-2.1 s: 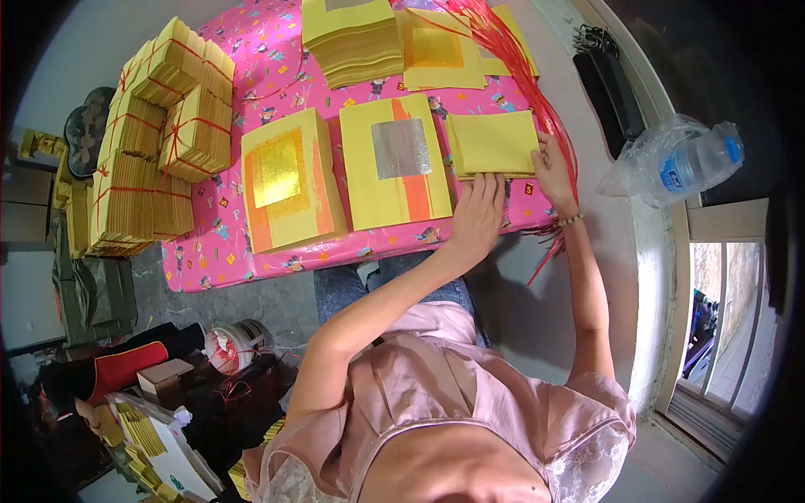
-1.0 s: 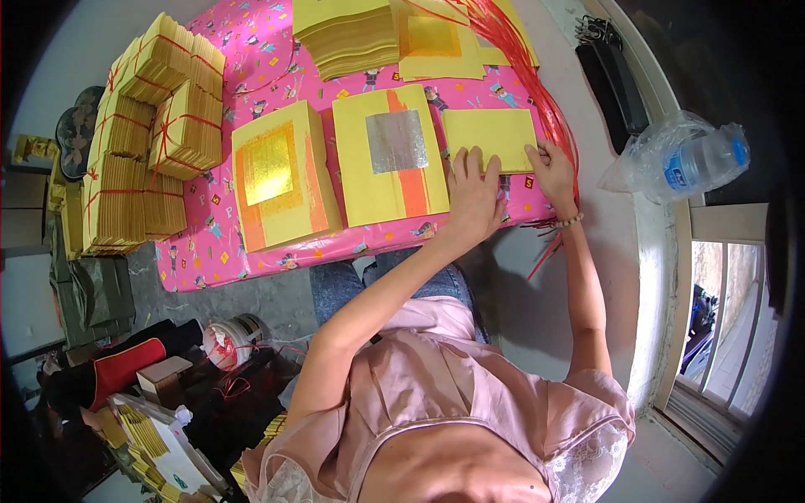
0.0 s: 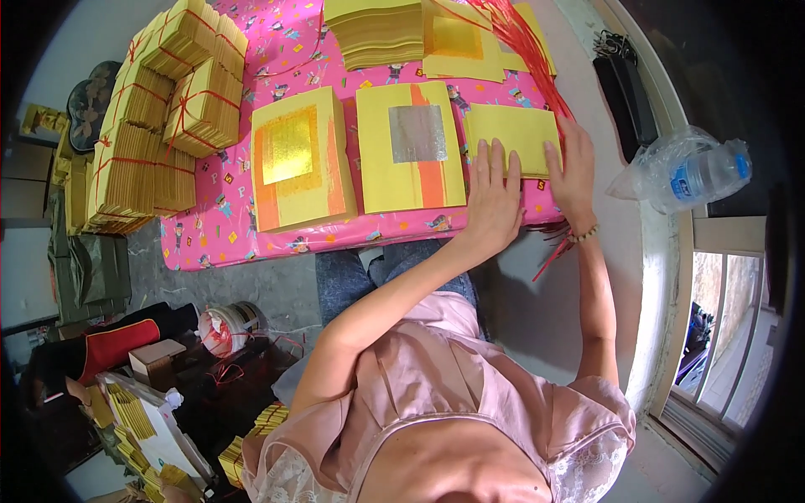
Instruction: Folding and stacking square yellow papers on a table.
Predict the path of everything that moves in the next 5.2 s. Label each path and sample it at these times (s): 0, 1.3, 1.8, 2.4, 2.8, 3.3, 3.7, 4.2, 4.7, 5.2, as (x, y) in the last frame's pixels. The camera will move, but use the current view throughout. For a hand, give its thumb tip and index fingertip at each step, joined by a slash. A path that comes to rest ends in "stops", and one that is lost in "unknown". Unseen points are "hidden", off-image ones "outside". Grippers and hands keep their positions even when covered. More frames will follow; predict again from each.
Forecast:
yellow paper bunch with silver foil: (411, 146) (411, 146) (410, 145) (409, 143) (408, 138) (411, 111) stops
left hand: (516, 207)/(513, 153) (421, 213)/(418, 177) (421, 211)/(421, 190) (419, 205)/(419, 192) (417, 192)/(411, 186) (434, 176)/(431, 137) (440, 155)/(422, 109) (440, 154)/(423, 110) stops
right hand: (548, 144)/(561, 116) (460, 212)/(456, 185) (460, 201)/(462, 193) (460, 192)/(463, 190) (449, 196)/(449, 177) (441, 98)/(437, 88) (425, 79)/(424, 72) (402, 84)/(402, 84) (404, 87)/(399, 83) (417, 90)/(419, 83)

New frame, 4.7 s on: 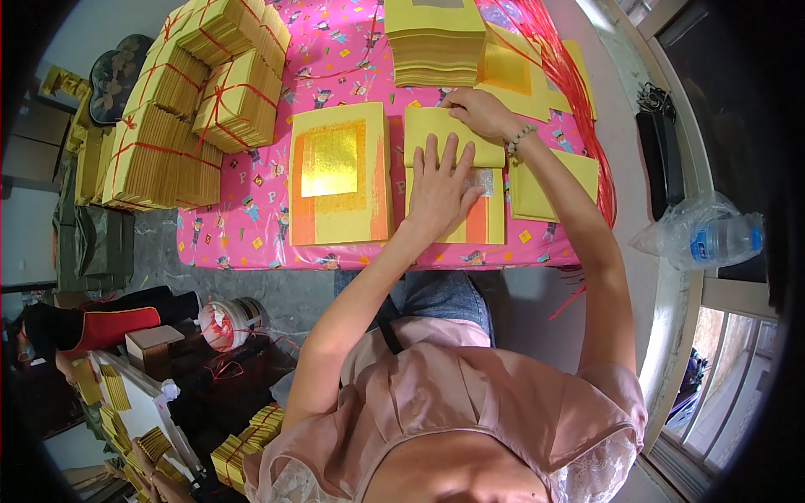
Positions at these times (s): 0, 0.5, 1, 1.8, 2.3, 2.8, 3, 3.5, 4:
yellow paper bunch with silver foil: (454, 137) (452, 137) (453, 139) (450, 127) (448, 107) (551, 163) (555, 179) (550, 183) (551, 186)
left hand: (479, 187)/(470, 145) (477, 185)/(467, 145) (479, 194)/(459, 145) (446, 144)/(423, 111) (426, 113)/(386, 98) (515, 163)/(501, 132) (527, 186)/(516, 154) (524, 193)/(513, 165) (525, 190)/(516, 158)
right hand: (450, 111)/(445, 106) (466, 119)/(468, 112) (480, 170)/(484, 161) (476, 160)/(482, 154) (480, 147)/(489, 141) (581, 169)/(592, 148) (582, 184)/(596, 165) (577, 187)/(588, 167) (576, 189)/(588, 169)

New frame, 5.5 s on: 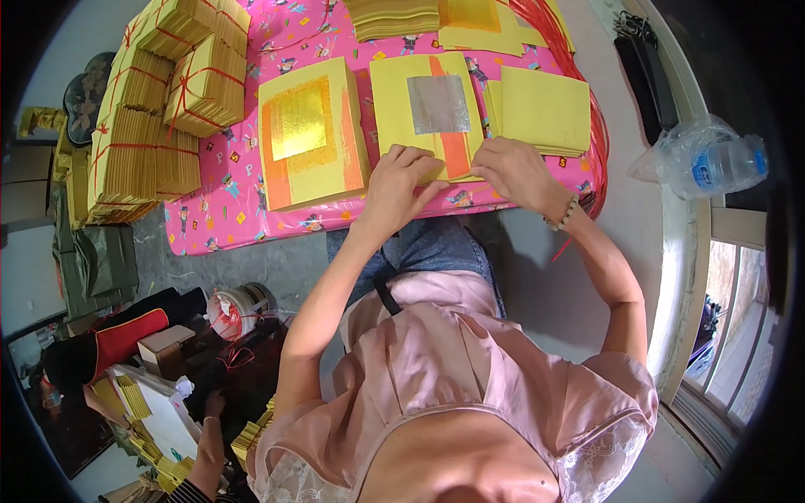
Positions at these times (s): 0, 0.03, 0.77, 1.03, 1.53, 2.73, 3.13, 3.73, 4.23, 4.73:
yellow paper bunch with silver foil: (428, 117) (428, 117) (428, 118) (427, 117) (421, 98) (420, 75) stops
left hand: (441, 185)/(439, 165) (441, 185)/(438, 165) (440, 186)/(437, 165) (445, 185)/(439, 162) (438, 152)/(434, 144) (464, 130)/(443, 84) (461, 128)/(445, 85) (460, 128)/(447, 91) (460, 131)/(445, 93) (449, 131)/(425, 88)
right hand: (478, 173)/(482, 167) (478, 172)/(482, 166) (477, 168)/(484, 165) (476, 165)/(484, 162) (467, 147)/(468, 134) (423, 55)/(419, 56) (421, 58)/(418, 58) (423, 60)/(419, 59) (469, 119)/(473, 106) (466, 121)/(470, 108)

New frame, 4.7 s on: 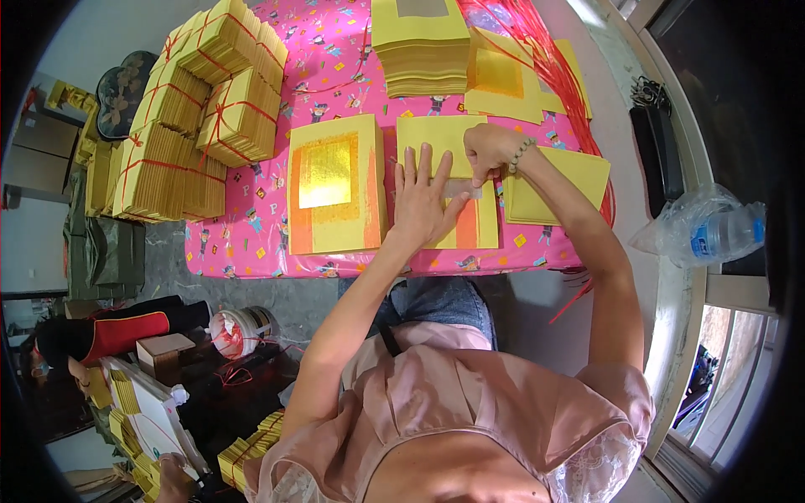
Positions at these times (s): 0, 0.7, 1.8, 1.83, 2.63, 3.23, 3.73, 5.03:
yellow paper bunch with silver foil: (443, 147) (442, 136) (606, 182) (599, 186) (558, 193) stops
left hand: (465, 195)/(447, 152) (436, 163)/(439, 138) (532, 238)/(544, 202) (532, 240)/(543, 204) (515, 232)/(518, 198) (541, 208)/(548, 180) (541, 213)/(546, 180) (442, 222)/(447, 193)
right hand: (482, 185)/(487, 173) (475, 158)/(477, 145) (625, 187)/(635, 149) (618, 190)/(628, 154) (574, 196)/(584, 169) (575, 193)/(586, 168) (551, 190)/(556, 160) (509, 190)/(502, 172)

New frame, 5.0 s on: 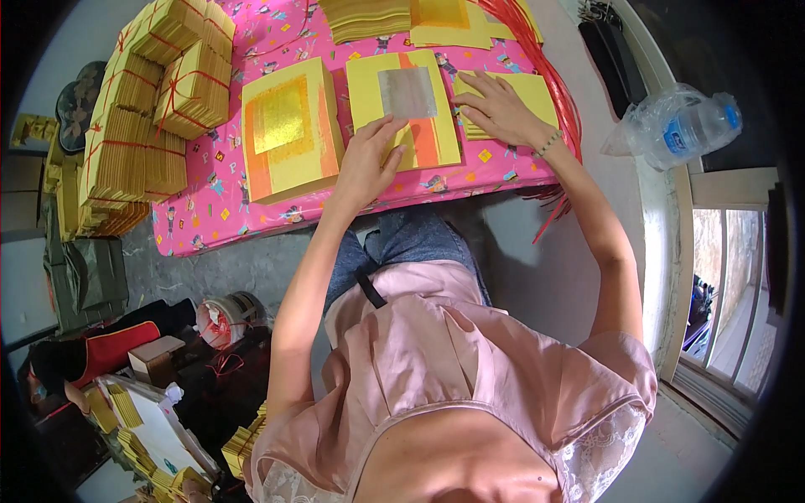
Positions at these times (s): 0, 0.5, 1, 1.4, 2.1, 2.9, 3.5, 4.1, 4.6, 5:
yellow paper bunch with silver foil: (402, 109) (402, 109) (402, 109) (399, 110) (398, 108) (393, 86) (396, 77) stops
left hand: (401, 148)/(402, 119) (403, 154)/(404, 125) (414, 175)/(411, 141) (414, 173)/(411, 145) (414, 169)/(409, 148) (412, 122)/(414, 88) (431, 122)/(412, 77) (433, 119)/(412, 79) (432, 120)/(420, 82) (432, 121)/(421, 87)
right hand: (467, 112)/(457, 98) (474, 112)/(466, 98) (454, 169)/(448, 147) (450, 157)/(456, 149) (451, 149)/(455, 146) (430, 89)/(430, 79) (402, 56)/(400, 52) (392, 60)/(390, 59) (394, 63)/(388, 58) (399, 56)/(394, 47)

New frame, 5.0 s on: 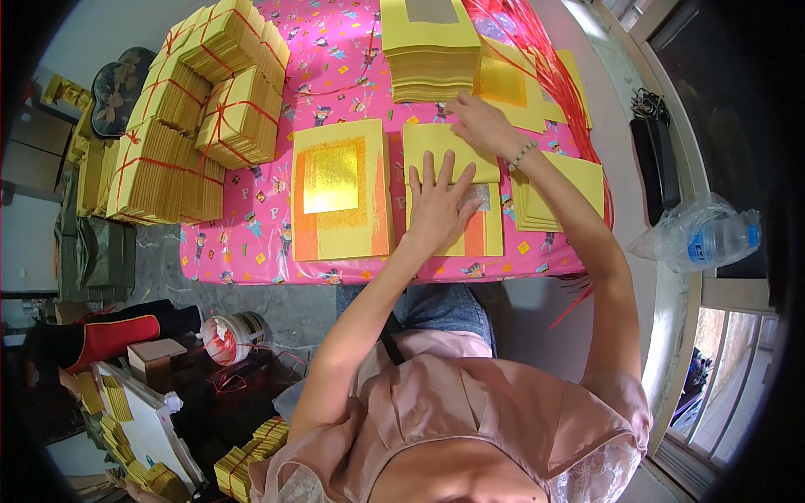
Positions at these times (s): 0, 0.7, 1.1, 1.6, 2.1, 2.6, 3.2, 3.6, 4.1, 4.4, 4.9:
yellow paper bunch with silver foil: (450, 153) (450, 152) (449, 153) (447, 144) (449, 131) (550, 154) (557, 192) (558, 194) (565, 187) stops
left hand: (478, 201)/(473, 164) (475, 208)/(453, 161) (472, 207)/(448, 160) (451, 169)/(427, 138) (429, 126)/(391, 110) (525, 165)/(513, 130) (534, 199)/(520, 172) (534, 202)/(518, 170) (520, 194)/(497, 157) (463, 237)/(461, 205) (447, 257)/(453, 228)
right hand: (456, 127)/(451, 115) (478, 187)/(484, 179) (471, 190)/(479, 179) (469, 176)/(470, 167) (479, 165)/(486, 153) (582, 171)/(590, 153) (582, 202)/(592, 187) (582, 204)/(594, 190) (597, 194)/(607, 182) (551, 210)/(554, 194) (488, 255)/(491, 242)

